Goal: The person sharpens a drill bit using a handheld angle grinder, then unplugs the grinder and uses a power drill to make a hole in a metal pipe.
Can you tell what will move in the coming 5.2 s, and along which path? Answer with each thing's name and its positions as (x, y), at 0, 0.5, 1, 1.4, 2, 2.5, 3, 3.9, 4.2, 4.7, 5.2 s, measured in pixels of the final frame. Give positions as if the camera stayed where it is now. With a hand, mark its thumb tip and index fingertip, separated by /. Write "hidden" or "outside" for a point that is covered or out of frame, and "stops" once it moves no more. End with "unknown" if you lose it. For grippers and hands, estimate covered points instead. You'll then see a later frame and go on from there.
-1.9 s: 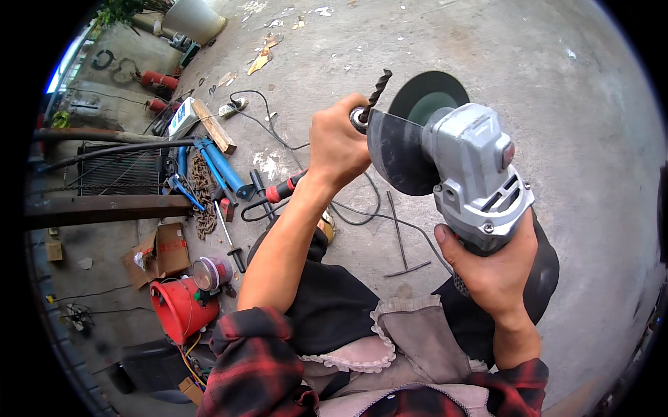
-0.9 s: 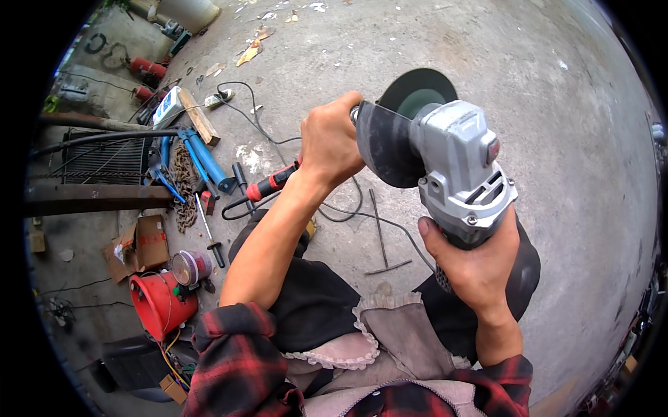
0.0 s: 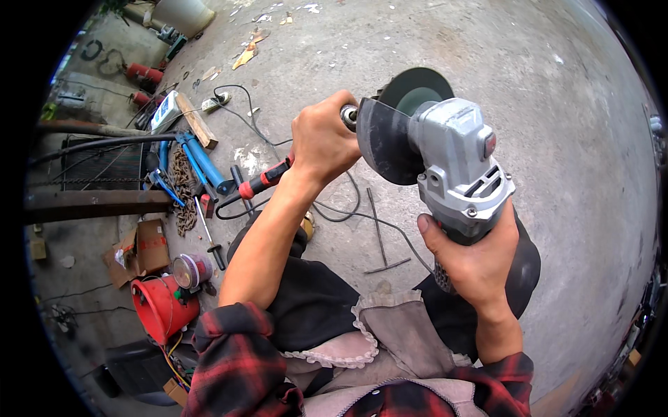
silver and green angle grinder: (455, 157) (455, 158) (449, 156) (450, 156) (452, 157) (445, 155) (446, 153) (444, 153) (446, 154) (442, 151) (450, 156)

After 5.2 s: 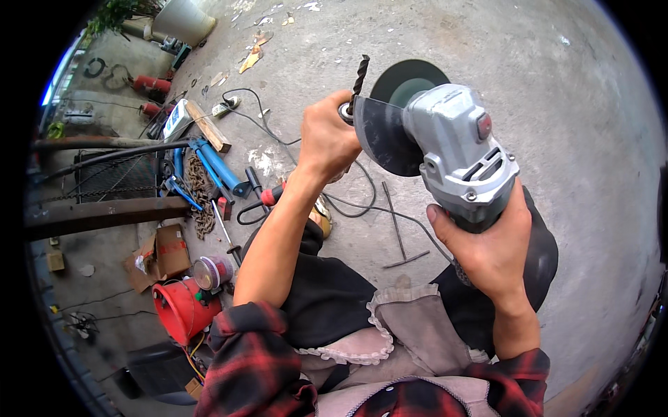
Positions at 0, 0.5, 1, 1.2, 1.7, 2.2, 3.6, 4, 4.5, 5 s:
silver and green angle grinder: (454, 145) (449, 145) (447, 144) (445, 144) (470, 145) (487, 149) (483, 156) (464, 153) stops
red corded power drill with bit: (348, 113) (348, 117) (347, 117) (347, 117) (340, 114) (337, 138) (358, 118) stops
left hand: (382, 120)/(362, 108) (382, 128)/(366, 117) (382, 129)/(366, 118) (382, 129)/(367, 117) (362, 118)/(351, 121) (370, 155)/(361, 145) (380, 121)/(371, 123) (389, 124)/(368, 110) stops
right hand: (435, 209)/(471, 158) (432, 210)/(467, 162) (430, 209)/(465, 160) (430, 209)/(464, 163) (445, 204)/(477, 163) (461, 198)/(487, 160) (449, 214)/(480, 170) (437, 217)/(468, 171) (436, 212)/(471, 171) (437, 211)/(471, 168)

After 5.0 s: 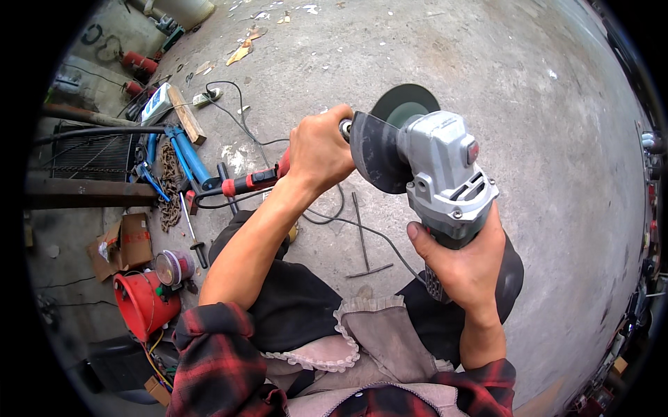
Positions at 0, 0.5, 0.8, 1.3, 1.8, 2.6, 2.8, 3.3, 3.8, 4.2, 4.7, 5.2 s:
silver and green angle grinder: (441, 172) (446, 174) (440, 171) (439, 169) (447, 170) (438, 169) (457, 175) (475, 174) (513, 181) (539, 216) (536, 214) (511, 196)
red corded power drill with bit: (345, 128) (342, 126) (342, 127) (343, 129) (345, 129) (341, 131) (333, 127) (326, 141) (357, 168) (351, 172) (350, 162) (330, 149)
left hand: (376, 139)/(354, 124) (366, 131)/(347, 123) (372, 136)/(352, 124) (374, 143)/(358, 129) (371, 135)/(353, 125) (370, 140)/(355, 127) (355, 136)/(344, 137) (360, 154)/(347, 151) (370, 179)/(367, 172) (365, 202)/(371, 195) (360, 176)/(354, 166) (338, 136)/(331, 133)
right hand: (414, 227)/(450, 189) (419, 229)/(453, 193) (415, 227)/(450, 187) (414, 226)/(448, 183) (419, 225)/(453, 186) (415, 225)/(448, 185) (430, 223)/(459, 189) (446, 214)/(473, 184) (485, 201)/(496, 189) (528, 216)/(529, 217) (521, 217)/(524, 219) (494, 204)/(498, 204)

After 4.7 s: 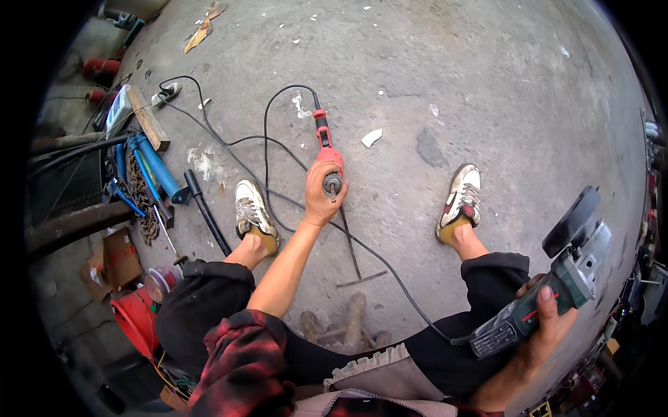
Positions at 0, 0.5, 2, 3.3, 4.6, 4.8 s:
silver and green angle grinder: (564, 278) (545, 273) (402, 332) (414, 321) (404, 328) (405, 326)
red corded power drill with bit: (331, 167) (300, 170) (275, 258) (284, 254) (283, 270) (282, 268)
left hand: (344, 182)/(336, 172) (308, 151)/(298, 147) (300, 276)/(291, 247) (306, 288)/(298, 245) (311, 297)/(306, 261) (312, 294)/(304, 261)
right hand: (547, 287)/(548, 273) (524, 290)/(525, 270) (393, 374)/(429, 331) (396, 369)/(436, 326) (391, 375)/(426, 336) (392, 373)/(429, 335)

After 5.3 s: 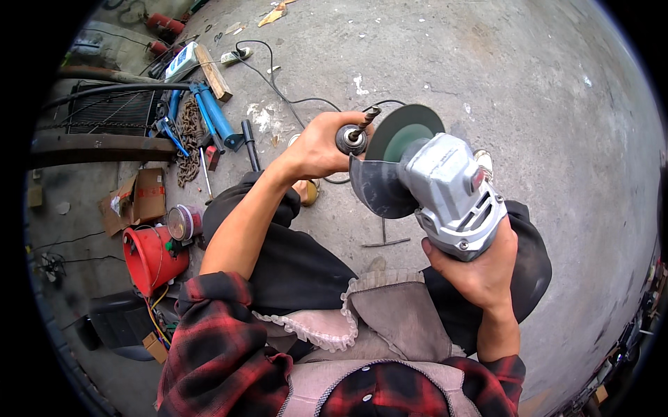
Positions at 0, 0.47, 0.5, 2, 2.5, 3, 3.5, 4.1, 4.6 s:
silver and green angle grinder: (446, 185) (439, 185) (439, 184) (433, 179) (433, 177) (439, 176) (430, 177) (433, 175) (475, 172)
red corded power drill with bit: (352, 140) (351, 144) (351, 144) (344, 142) (346, 142) (337, 138) (338, 141) (339, 141) (340, 135)
left hand: (370, 163)/(366, 141) (369, 169)/(375, 143) (369, 169)/(375, 143) (368, 168)/(376, 135) (366, 169)/(374, 133) (359, 159)/(356, 143) (363, 164)/(368, 135) (365, 164)/(368, 137) (361, 155)/(351, 142)
right hand: (428, 245)/(462, 197) (423, 245)/(456, 200) (423, 245)/(456, 200) (419, 243)/(452, 195) (420, 241)/(452, 194) (428, 236)/(458, 188) (422, 240)/(452, 190) (423, 234)/(452, 188) (451, 218)/(478, 182)

